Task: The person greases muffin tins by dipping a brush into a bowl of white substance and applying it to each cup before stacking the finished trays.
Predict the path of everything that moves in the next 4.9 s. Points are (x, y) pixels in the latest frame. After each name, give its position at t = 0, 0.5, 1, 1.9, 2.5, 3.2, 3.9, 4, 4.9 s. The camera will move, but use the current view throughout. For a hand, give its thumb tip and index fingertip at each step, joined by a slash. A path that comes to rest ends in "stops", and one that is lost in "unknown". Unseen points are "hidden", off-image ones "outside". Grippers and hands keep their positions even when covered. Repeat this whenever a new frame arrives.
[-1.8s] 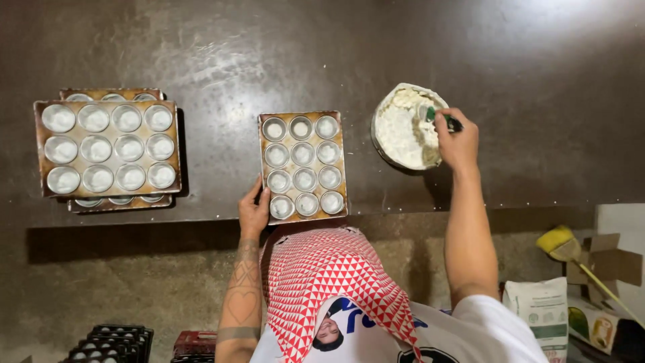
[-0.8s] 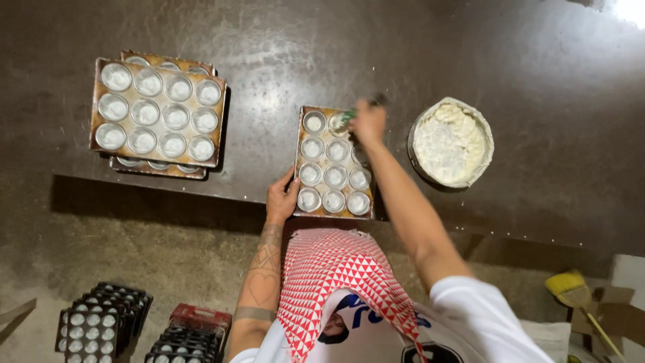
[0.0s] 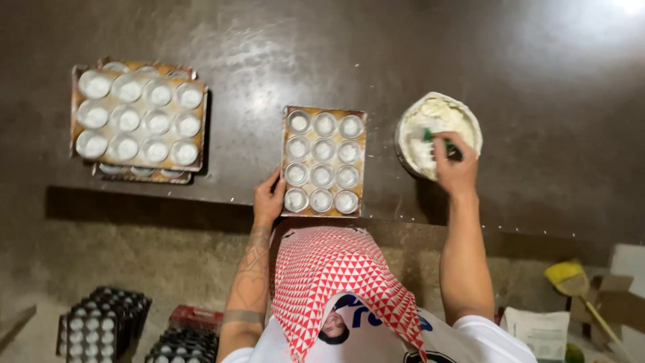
green-handled brush: (434, 140) (301, 123) (367, 167) (376, 171) (375, 184) (444, 169) (360, 196) (349, 195) (438, 166)
twelve-cup metal muffin tin: (324, 162) (324, 163) (326, 157) (324, 146) (164, 93) (135, 118) stops
left hand: (283, 180)/(278, 167) (285, 181)/(281, 167) (285, 174)/(281, 160) (279, 180)/(276, 168) (111, 137)/(110, 131) (274, 175)/(269, 165) (284, 161)/(279, 153) stops
right hand: (433, 141)/(431, 138) (301, 129)/(298, 121) (389, 170)/(375, 164) (407, 180)/(388, 168) (396, 191)/(384, 180) (451, 169)/(451, 169) (369, 216)/(366, 209) (352, 206)/(353, 200) (439, 169)/(440, 166)

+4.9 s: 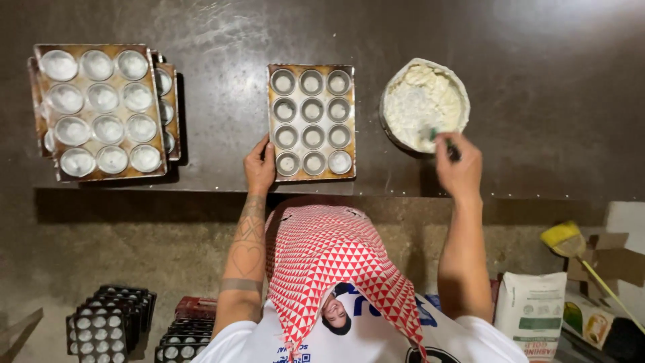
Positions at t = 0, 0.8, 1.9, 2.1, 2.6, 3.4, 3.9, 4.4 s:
green-handled brush: (436, 138) (382, 156) (292, 158) (325, 158) (451, 137) (363, 140) (465, 136) (317, 150)
right hand: (438, 141)/(439, 138) (404, 154)/(388, 154) (287, 153)/(300, 165) (347, 150)/(332, 153) (456, 124)/(457, 130) (385, 130)/(369, 133) (468, 124)/(470, 127) (333, 165)/(322, 158)

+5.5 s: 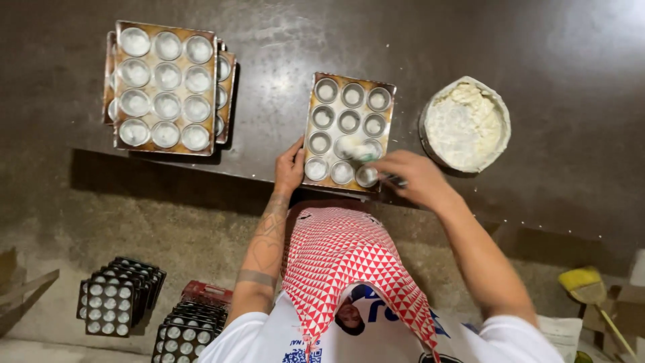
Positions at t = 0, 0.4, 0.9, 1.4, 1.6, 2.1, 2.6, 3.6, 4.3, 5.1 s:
green-handled brush: (369, 159) (326, 131) (489, 151) (406, 136) (378, 132) (482, 144) (464, 136) (473, 117) (334, 131) (480, 118)
right hand: (388, 185)/(373, 165) (320, 123)/(319, 139) (497, 137)/(493, 146) (425, 160)/(411, 141) (390, 146)/(377, 134) (496, 142)/(486, 140) (471, 139)/(467, 136) (474, 121)/(474, 119) (353, 148)/(334, 136) (483, 121)/(483, 119)

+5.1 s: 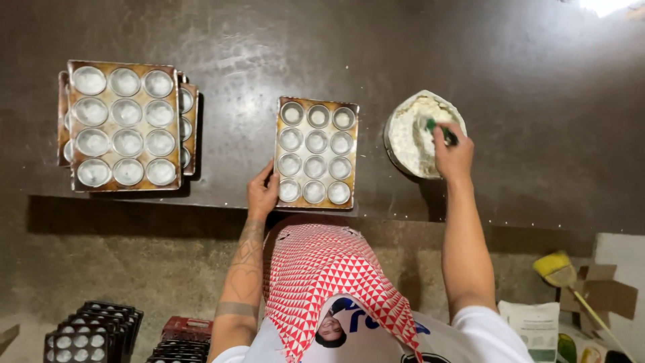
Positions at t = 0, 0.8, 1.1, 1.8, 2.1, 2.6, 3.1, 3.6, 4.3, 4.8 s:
green-handled brush: (434, 127) (342, 106) (413, 129) (354, 130) (313, 108) (429, 129) (384, 135) (291, 101) (347, 177) (363, 164)
twelve-cup metal muffin tin: (316, 154) (308, 150) (311, 150) (302, 153) (296, 154) (305, 149) (306, 151) (294, 157) (312, 155) (311, 156)
right hand: (437, 130)/(437, 127) (338, 100)/(344, 102) (418, 134)/(414, 125) (365, 149)/(359, 134) (317, 113)/(316, 115) (445, 125)/(433, 124) (390, 143)/(389, 135) (285, 95)/(297, 104) (364, 175)/(351, 173) (388, 166)/(372, 159)

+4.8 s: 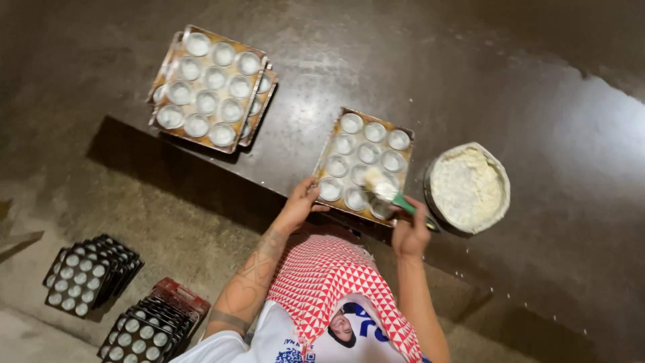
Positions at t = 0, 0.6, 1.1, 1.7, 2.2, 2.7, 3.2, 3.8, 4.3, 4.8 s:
green-handled brush: (399, 201) (411, 202) (382, 202) (375, 207) (389, 222) (457, 220) (435, 203) (362, 216) (460, 225) (425, 209)
twelve-cup metal muffin tin: (364, 166) (185, 75) (186, 76) (215, 90) stops
left hand: (317, 190)/(320, 181) (237, 135)/(221, 125) (235, 135)/(224, 130) (217, 145)/(205, 140) (315, 188)/(306, 182) (307, 183)/(302, 181) (309, 179)/(308, 169) (315, 182)/(310, 171) (315, 185)/(313, 172) (310, 182)/(311, 171)
right hand: (422, 209)/(408, 199) (435, 215)/(419, 202) (403, 207)/(391, 200) (396, 212)/(382, 205) (407, 229)/(394, 221) (466, 225)/(463, 228) (438, 203)/(439, 204) (362, 227)/(362, 223) (462, 229)/(463, 227) (429, 220)/(430, 212)

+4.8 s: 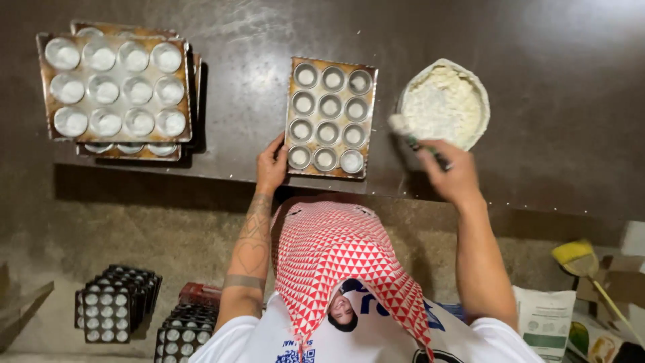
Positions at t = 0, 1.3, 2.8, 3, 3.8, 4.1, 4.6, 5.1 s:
green-handled brush: (416, 142) (451, 120) (449, 111) (382, 142) (470, 142) (473, 140) (339, 140) (407, 135)
right hand: (423, 154)/(422, 144) (449, 121)/(451, 118) (447, 114)/(450, 109) (396, 164)/(385, 150) (475, 141)/(473, 142) (477, 134)/(472, 140) (355, 155)/(340, 150) (422, 140)/(414, 134)

